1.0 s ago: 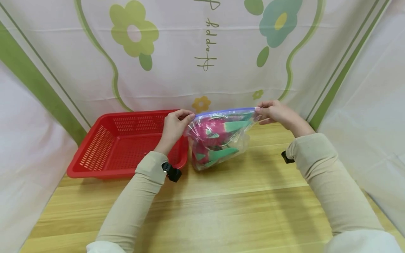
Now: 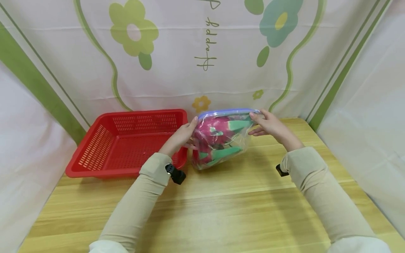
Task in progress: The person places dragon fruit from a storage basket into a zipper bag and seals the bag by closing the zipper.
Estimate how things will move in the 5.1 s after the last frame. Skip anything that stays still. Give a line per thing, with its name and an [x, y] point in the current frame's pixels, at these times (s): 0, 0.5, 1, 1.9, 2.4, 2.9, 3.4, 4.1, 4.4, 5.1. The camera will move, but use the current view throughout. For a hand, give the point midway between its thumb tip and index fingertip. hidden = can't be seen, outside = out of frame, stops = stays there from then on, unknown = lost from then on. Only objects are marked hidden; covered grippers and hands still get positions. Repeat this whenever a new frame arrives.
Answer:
clear zipper bag of dragon fruit: [221, 138] [223, 138] [227, 138] [229, 141] [225, 147] [223, 147] [223, 148] [227, 149] [233, 147] [246, 142]
left hand: [199, 122] [199, 121] [204, 125] [208, 130] [208, 136] [207, 143] [210, 145] [215, 145] [222, 143] [231, 137]
right hand: [257, 110] [253, 115] [258, 118] [254, 132] [247, 142] [239, 149] [234, 152] [234, 156] [241, 154] [257, 147]

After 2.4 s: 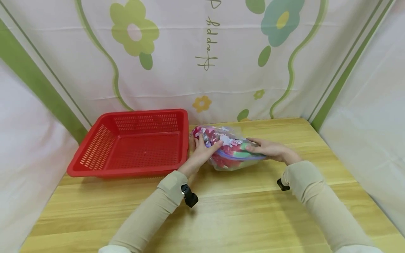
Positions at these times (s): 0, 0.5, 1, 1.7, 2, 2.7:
clear zipper bag of dragon fruit: [226, 147] [224, 147] [224, 149] [228, 149] [234, 147] [247, 142]
left hand: [209, 137] [208, 143] [210, 146] [215, 145] [223, 143] [232, 137]
right hand: [248, 143] [240, 149] [235, 153] [234, 156] [242, 154] [258, 147]

